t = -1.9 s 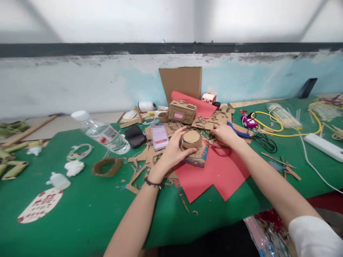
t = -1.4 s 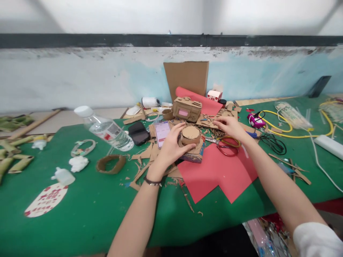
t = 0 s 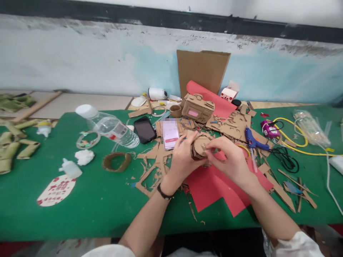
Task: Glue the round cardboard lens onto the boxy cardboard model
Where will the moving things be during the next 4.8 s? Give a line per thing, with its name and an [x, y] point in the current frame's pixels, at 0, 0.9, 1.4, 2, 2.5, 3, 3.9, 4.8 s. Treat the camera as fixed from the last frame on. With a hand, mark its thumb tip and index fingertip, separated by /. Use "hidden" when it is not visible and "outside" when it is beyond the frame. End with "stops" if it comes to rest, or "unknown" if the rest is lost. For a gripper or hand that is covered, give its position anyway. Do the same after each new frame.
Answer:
left hand: [209, 155]/[199, 133] [202, 150]/[197, 133] [193, 142]/[191, 130] [191, 139]/[194, 133] [191, 142]/[195, 131] [192, 142]/[195, 130] [194, 136]/[198, 130] [193, 153]/[194, 143]
right hand: [207, 150]/[206, 151] [202, 157]/[194, 155] [200, 152]/[192, 149] [202, 152]/[196, 149] [199, 153]/[193, 145] [201, 155]/[198, 149] [202, 155]/[194, 150] [222, 140]/[222, 140]

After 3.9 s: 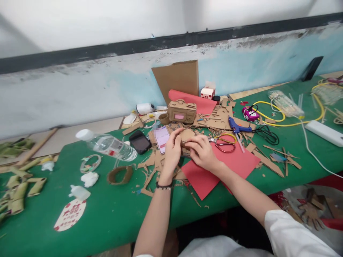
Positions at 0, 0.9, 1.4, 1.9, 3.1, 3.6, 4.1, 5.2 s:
left hand: [180, 134]/[184, 128] [184, 150]/[184, 141] [196, 146]/[181, 128] [187, 147]/[169, 136] [191, 149]/[182, 145] [191, 148]/[184, 148] stops
right hand: [191, 149]/[184, 146] [211, 133]/[211, 134] [210, 131]/[208, 130] [218, 124]/[215, 123] [204, 133]/[201, 130] [205, 132]/[202, 128] [211, 127]/[207, 123] [200, 129]/[197, 129]

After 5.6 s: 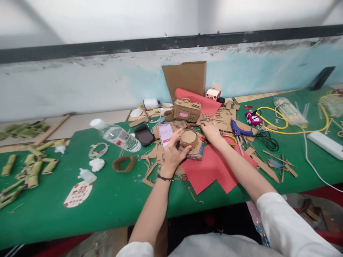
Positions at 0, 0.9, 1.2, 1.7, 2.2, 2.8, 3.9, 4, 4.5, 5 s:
left hand: [192, 145]/[182, 132] [190, 145]/[180, 131] [181, 145]/[183, 136] [184, 144]/[185, 143] [179, 150]/[185, 142] [179, 153]/[185, 141] [178, 151]/[184, 139] [178, 151]/[184, 139] [180, 151]/[186, 140] [182, 153]/[187, 140]
right hand: [203, 127]/[201, 127] [185, 142]/[182, 144] [189, 142]/[187, 142] [193, 144]/[188, 143] [194, 146]/[188, 144] [193, 145]/[185, 140] [194, 148]/[185, 142] [194, 148]/[185, 143] [232, 134]/[229, 123] [244, 136]/[241, 128]

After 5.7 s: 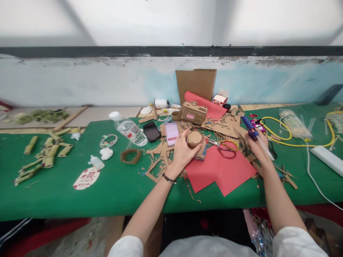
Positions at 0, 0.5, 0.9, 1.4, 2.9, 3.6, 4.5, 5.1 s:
cardboard camera model with round lens: [196, 144] [201, 142] [202, 142] [201, 142] [196, 138] [194, 136] stops
blue hot glue gun: [250, 128] [237, 127] [223, 129] [216, 124] [214, 133] [213, 136] stops
left hand: [200, 145]/[189, 130] [196, 145]/[191, 135] [195, 145]/[196, 139] [198, 146]/[193, 135] [201, 145]/[195, 131] stops
right hand: [246, 134]/[249, 129] [232, 129]/[230, 130] [220, 132]/[217, 135] [214, 125]/[214, 131] [211, 135]/[214, 143] [209, 139]/[211, 140] stops

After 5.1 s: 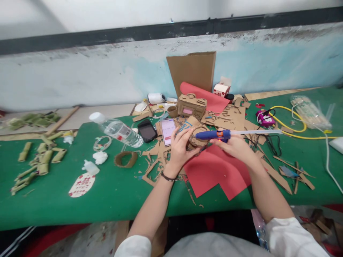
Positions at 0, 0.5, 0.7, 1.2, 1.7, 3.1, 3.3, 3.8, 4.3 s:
blue hot glue gun: [214, 135] [212, 136] [215, 136] [210, 137] [209, 138] [205, 141] [205, 141] [208, 140] [221, 129]
left hand: [200, 145]/[194, 129] [198, 144]/[192, 128] [198, 144]/[191, 127] [198, 143]/[190, 127] [196, 142]/[189, 127] [196, 140]/[185, 127] [195, 141]/[185, 127] [195, 141]/[184, 127] [190, 140]/[180, 127]
right hand: [210, 139]/[212, 141] [208, 140]/[211, 141] [210, 139]/[215, 143] [208, 139]/[213, 141] [206, 140]/[212, 142] [202, 145]/[212, 143] [203, 144]/[212, 142] [205, 143]/[213, 142] [216, 130]/[219, 132]

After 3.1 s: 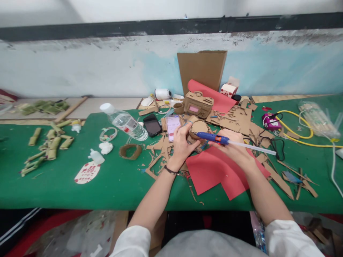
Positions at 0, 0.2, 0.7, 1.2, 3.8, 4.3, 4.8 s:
blue hot glue gun: [214, 138] [214, 138] [217, 137] [234, 128] [259, 146] stops
left hand: [200, 138]/[191, 124] [199, 139]/[191, 124] [200, 139]/[190, 124] [195, 137]/[186, 124] [176, 130]/[182, 132] [177, 130]/[183, 133] [177, 130]/[180, 130]
right hand: [208, 143]/[216, 142] [209, 142]/[217, 142] [210, 142]/[218, 141] [223, 129]/[225, 132] unknown

